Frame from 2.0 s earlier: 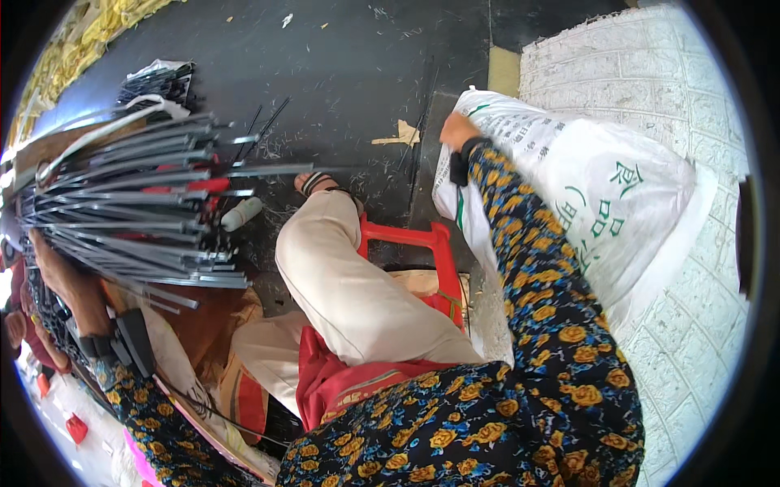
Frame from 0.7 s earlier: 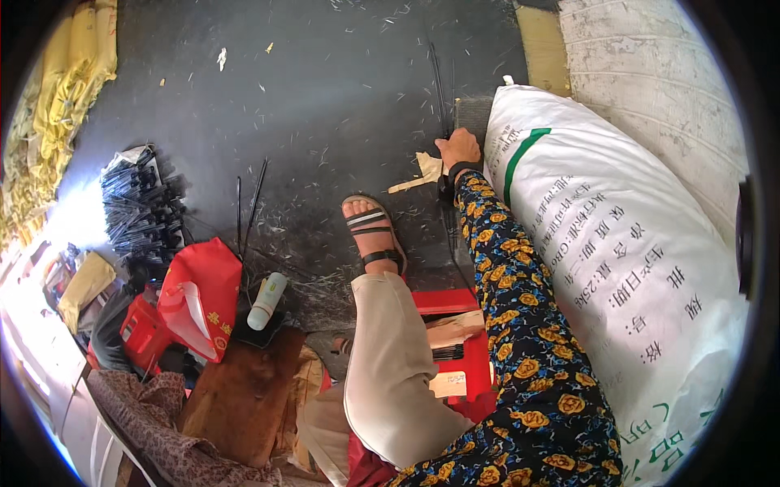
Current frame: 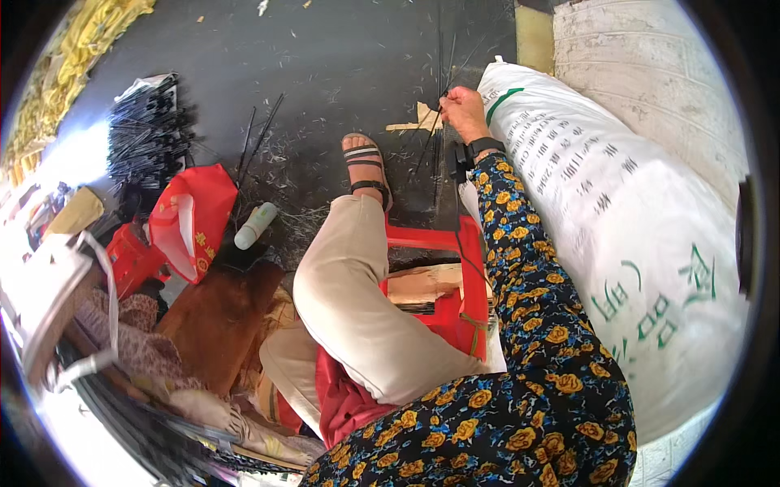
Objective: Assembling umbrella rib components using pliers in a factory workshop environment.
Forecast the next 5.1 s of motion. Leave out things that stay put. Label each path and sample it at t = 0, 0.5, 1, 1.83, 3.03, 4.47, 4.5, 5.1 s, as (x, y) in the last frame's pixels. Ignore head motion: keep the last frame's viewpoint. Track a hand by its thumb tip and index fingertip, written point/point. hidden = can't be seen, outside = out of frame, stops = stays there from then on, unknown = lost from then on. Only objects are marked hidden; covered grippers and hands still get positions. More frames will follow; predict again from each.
white woven sack with green print: (615, 231) outside stops
single black umbrella rib: (440, 110) (446, 67) (550, 85) (106, 296) (181, 301) hidden hidden (84, 119)
right hand: (441, 100)/(444, 104) (462, 111)/(463, 116) (620, 174)/(609, 164) outside/(300, 479) (396, 452)/(381, 435) unknown

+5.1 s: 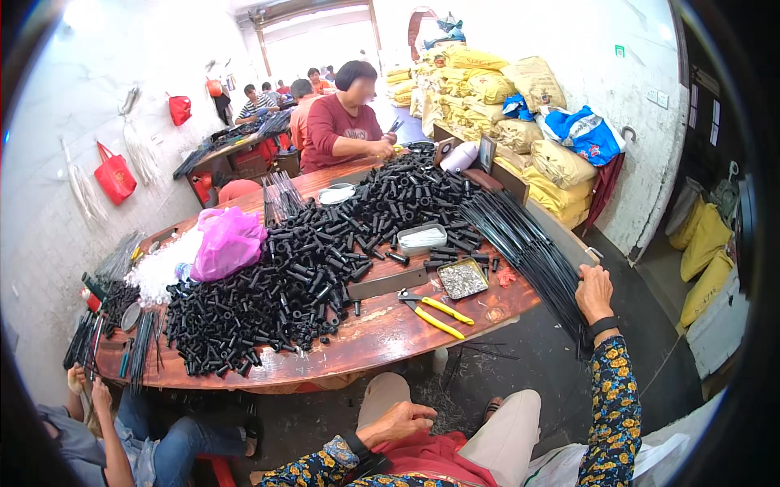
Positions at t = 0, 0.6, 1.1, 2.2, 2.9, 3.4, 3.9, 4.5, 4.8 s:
white woven sack with green print: (563, 469) (563, 469) (563, 469) (563, 469) (563, 469) hidden (653, 468) (640, 472) (636, 478)
left hand: (430, 424)/(435, 415) (426, 418)/(430, 412) (416, 423)/(420, 417) (432, 420)/(437, 412) (555, 463)/(559, 452) (596, 471)/(616, 458) (596, 482)/(617, 459) outside/(613, 462) outside/(613, 465)
right hand: (587, 280)/(584, 271) (634, 337)/(642, 334) (635, 343)/(631, 336) (666, 367)/(669, 356) outside/(553, 485) (566, 479)/(567, 474) (568, 466)/(579, 450) (566, 460)/(570, 461) (569, 460)/(572, 463)

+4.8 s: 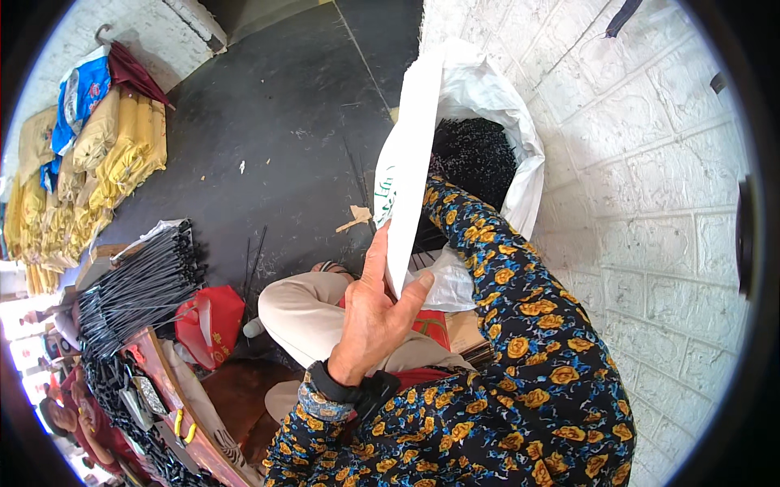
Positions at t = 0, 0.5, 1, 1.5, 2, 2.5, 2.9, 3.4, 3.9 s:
white woven sack with green print: (451, 168) (435, 173) (438, 195) (442, 194) (430, 203) stops
large bundle of black umbrella ribs: hidden hidden (455, 114) (453, 158) (591, 90) hidden hidden hidden (72, 402)
left hand: (419, 280)/(390, 224) (419, 288)/(389, 231) (405, 281)/(376, 229) (405, 279)/(369, 226) (384, 327)/(351, 268) outside unknown
right hand: (397, 178)/(403, 171) (394, 181)/(397, 169) (405, 154)/(401, 140) (422, 135)/(413, 128) unknown

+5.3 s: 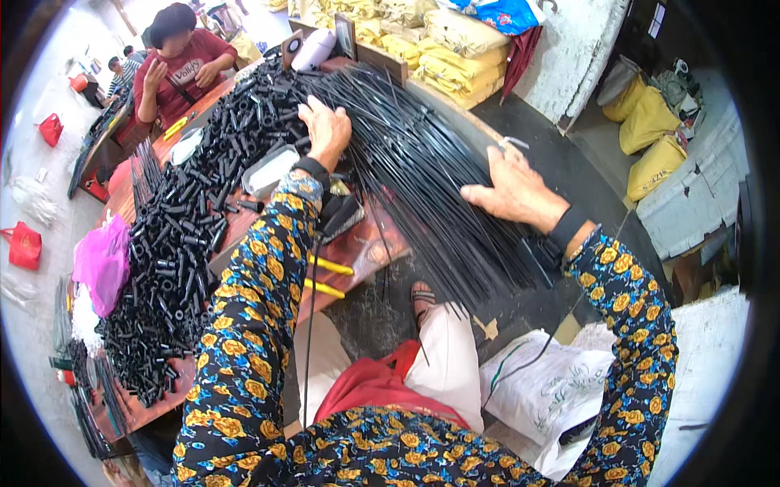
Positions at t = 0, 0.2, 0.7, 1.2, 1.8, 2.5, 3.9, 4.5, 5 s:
large bundle of black umbrella ribs: (420, 183) (413, 188) (411, 161) stops
small bunch of black umbrella ribs: hidden hidden hidden hidden hidden (401, 170) (405, 148) (400, 61) (379, 44)
left hand: (341, 111)/(311, 100) (320, 100)/(294, 92) (283, 181)/(293, 157) (274, 217)/(272, 187) (301, 370)/(309, 363) (236, 392)/(240, 383) (225, 429)/(227, 417) (228, 404)/(232, 394) (279, 367)/(290, 359)
right hand: (471, 192)/(496, 158) (464, 216)/(476, 180) (436, 398)/(456, 393) (432, 320)/(435, 308) (487, 220)/(504, 212) (409, 202)/(416, 193) (419, 168)/(418, 161) (415, 63)/(419, 64) (420, 88)/(433, 93)

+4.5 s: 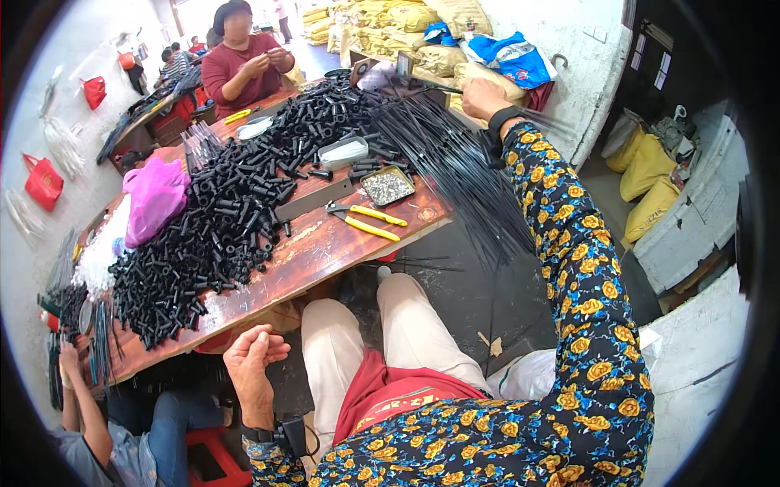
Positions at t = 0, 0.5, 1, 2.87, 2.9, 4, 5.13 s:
small bunch of black umbrella ribs: (453, 90) (439, 77) hidden (379, 74) (367, 72) (249, 293) (238, 364)
left hand: (262, 334)/(267, 327) (326, 303)/(337, 299) (459, 286)/(457, 284) (340, 306)/(351, 294) (320, 309)/(330, 296) (357, 352)/(372, 342) (272, 366)/(271, 333)
right hand: (464, 92)/(466, 94) (464, 112)/(472, 117) (545, 83)/(541, 95) (369, 98)/(359, 117) (352, 102)/(343, 122) (383, 343)/(376, 330) (324, 366)/(330, 364)

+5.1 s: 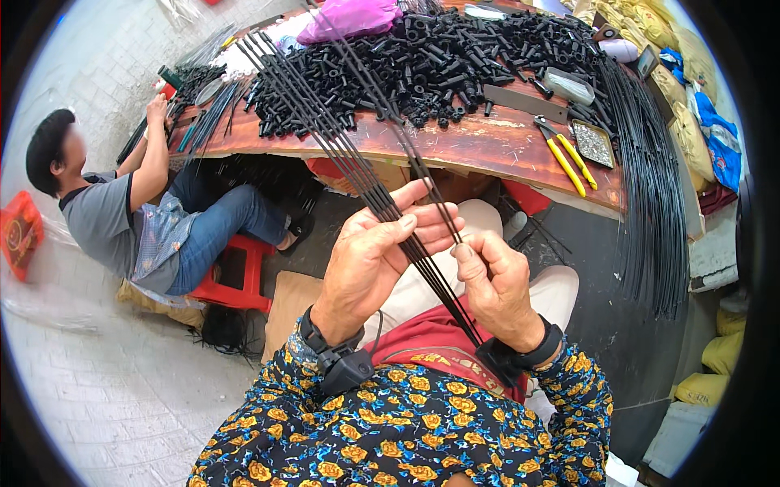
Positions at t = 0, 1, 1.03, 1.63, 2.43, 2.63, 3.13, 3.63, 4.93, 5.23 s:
small bunch of black umbrella ribs: (368, 189) (384, 201) (394, 210) (376, 186) (392, 181) (399, 180) (431, 124) (476, 105) (514, 77) (520, 54)
single black umbrella rib: hidden hidden hidden hidden (666, 159) (657, 110) (442, 119) hidden hidden hidden
left hand: (412, 213)/(427, 183) (413, 207)/(436, 185) (414, 208)/(438, 187) (391, 194)/(413, 170) (413, 188)/(432, 175) (423, 182)/(449, 169) (470, 138)/(490, 130) (508, 113)/(521, 101) (543, 93)/(547, 94) (548, 65)/(555, 68)
right hand: (455, 253)/(460, 256) (457, 250)/(461, 253) (451, 257)/(454, 258) (613, 219)/(622, 219) (671, 198)/(663, 205) (649, 213)/(636, 221) (497, 285)/(500, 281) (494, 261)/(499, 226) (509, 185)/(508, 189) (517, 167)/(515, 173)

